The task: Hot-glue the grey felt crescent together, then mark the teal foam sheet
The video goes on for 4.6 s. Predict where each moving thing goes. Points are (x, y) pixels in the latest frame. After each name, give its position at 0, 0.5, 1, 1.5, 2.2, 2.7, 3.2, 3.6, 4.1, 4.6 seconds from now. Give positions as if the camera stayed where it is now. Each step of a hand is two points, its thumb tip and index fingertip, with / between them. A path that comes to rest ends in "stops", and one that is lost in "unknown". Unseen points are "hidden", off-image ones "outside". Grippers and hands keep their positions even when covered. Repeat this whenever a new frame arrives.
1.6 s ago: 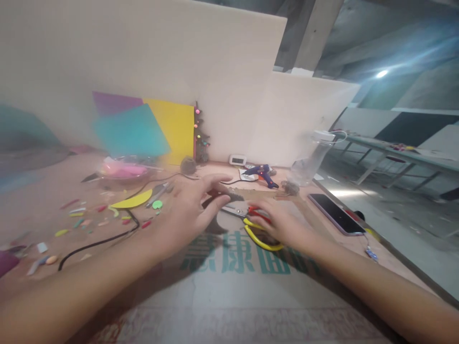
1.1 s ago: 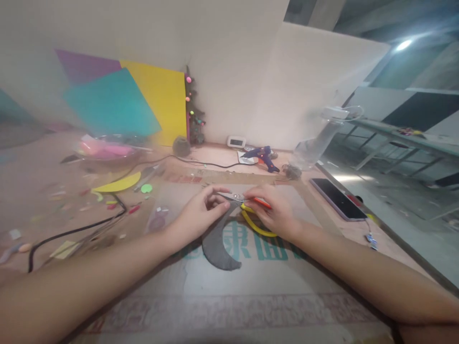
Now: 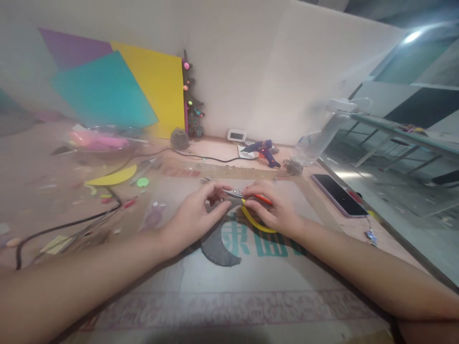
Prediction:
grey felt crescent: (212, 242) (212, 245) (226, 179) (229, 175) (246, 167) (246, 168) (244, 169) (238, 185) (208, 140) (192, 142)
left hand: (229, 202)/(232, 191) (232, 206)/(234, 194) (224, 186)/(221, 190) (223, 181)/(221, 182) (233, 204)/(233, 197) (230, 197)/(235, 202) (232, 199)/(239, 200) (231, 199)/(230, 203) (211, 157)/(206, 162) (190, 150)/(188, 148)
right hand: (248, 202)/(243, 197) (240, 205)/(241, 210) (266, 172)/(251, 183) (244, 187)/(249, 196) (245, 187)/(248, 191) (242, 190)/(245, 192) (242, 193)/(244, 195) (235, 206)/(238, 207) (240, 191)/(238, 197) (238, 195)/(238, 200)

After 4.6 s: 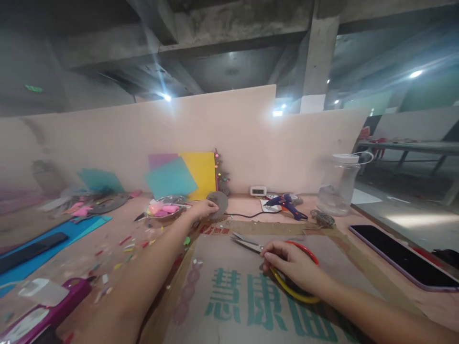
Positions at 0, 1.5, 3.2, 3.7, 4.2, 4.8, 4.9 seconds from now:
grey felt crescent: (221, 203) (226, 219) stops
red and yellow scissors: (271, 260) (282, 260) hidden (155, 257) stops
left hand: (219, 209)/(218, 207) (260, 257)/(266, 260) unknown
right hand: (261, 254)/(263, 259) (310, 260)/(302, 255) (293, 243)/(299, 252) (286, 243)/(284, 246) (284, 240)/(278, 238) stops

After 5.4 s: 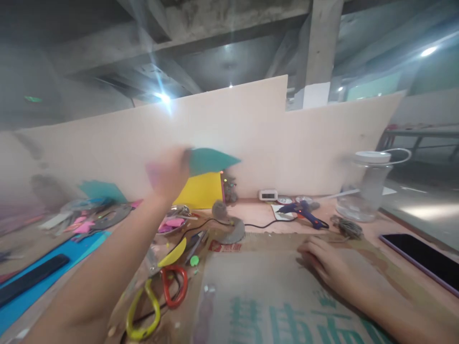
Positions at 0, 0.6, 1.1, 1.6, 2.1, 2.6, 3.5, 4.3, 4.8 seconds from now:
teal foam sheet: (206, 161) outside (273, 330) stops
grey-purple pen: (195, 247) (195, 247) (205, 231) (215, 212) (279, 277) (332, 268) (371, 309) (365, 314) (365, 314)
left hand: (186, 156)/(191, 150) (297, 263)/(299, 245) (199, 246)/(194, 241) (220, 225)/(216, 229) (316, 316)/(317, 316) (313, 307)/(304, 313) outside outside outside
right hand: (305, 257)/(302, 257) (313, 254)/(310, 251) (310, 250)/(307, 250) (311, 248)/(303, 239) outside/(276, 314) (334, 266)/(312, 272) (380, 251)/(410, 318) (375, 247)/(400, 319) (370, 251)/(405, 321)

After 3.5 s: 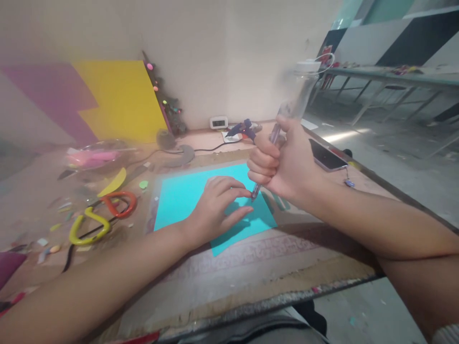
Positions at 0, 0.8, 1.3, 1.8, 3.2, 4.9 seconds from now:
grey felt crescent: (186, 156) (186, 156) (186, 156) (186, 156) (144, 95) hidden
grey-purple pen: (267, 159) (263, 164) (263, 164) (266, 154) (237, 182) hidden
left hand: (252, 210)/(250, 199) (252, 209)/(248, 200) (251, 210)/(248, 201) (250, 208)/(252, 200) (137, 110)/(144, 116) outside
right hand: (279, 106)/(285, 152) (278, 108)/(280, 154) (275, 115)/(281, 154) (279, 102)/(275, 152) (232, 181)/(240, 187) unknown

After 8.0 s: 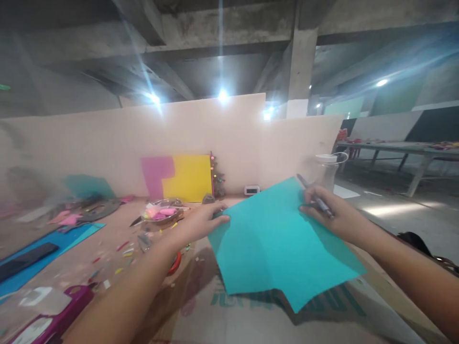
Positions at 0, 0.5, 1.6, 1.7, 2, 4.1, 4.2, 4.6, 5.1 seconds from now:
teal foam sheet: (280, 244) (291, 237) (282, 214) (284, 211) (306, 190) (280, 227) (273, 229) (272, 234) (271, 241)
grey-purple pen: (316, 198) (327, 191) (356, 188) (355, 184) (381, 174) hidden hidden hidden hidden
left hand: (228, 218)/(229, 216) (224, 218)/(227, 204) (214, 195)/(211, 197) (212, 193)/(210, 198) (220, 201)/(219, 203) (230, 224)/(222, 229) (228, 223)/(223, 226) (228, 216)/(223, 215) (229, 223)/(226, 224)
right hand: (303, 206)/(308, 205) (310, 198)/(318, 197) (330, 183)/(341, 186) (332, 181)/(342, 184) (353, 169)/(362, 169) unknown

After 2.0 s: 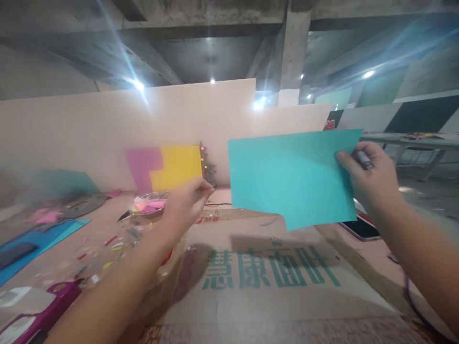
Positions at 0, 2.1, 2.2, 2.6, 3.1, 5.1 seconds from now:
teal foam sheet: (294, 177) (269, 213) (263, 214) (262, 220) (261, 226) hidden
grey-purple pen: (362, 159) hidden hidden hidden hidden (304, 240)
left hand: (210, 190)/(209, 192) (221, 212)/(214, 217) (219, 211)/(215, 214) (220, 205)/(215, 204) (220, 211)/(218, 213) unknown

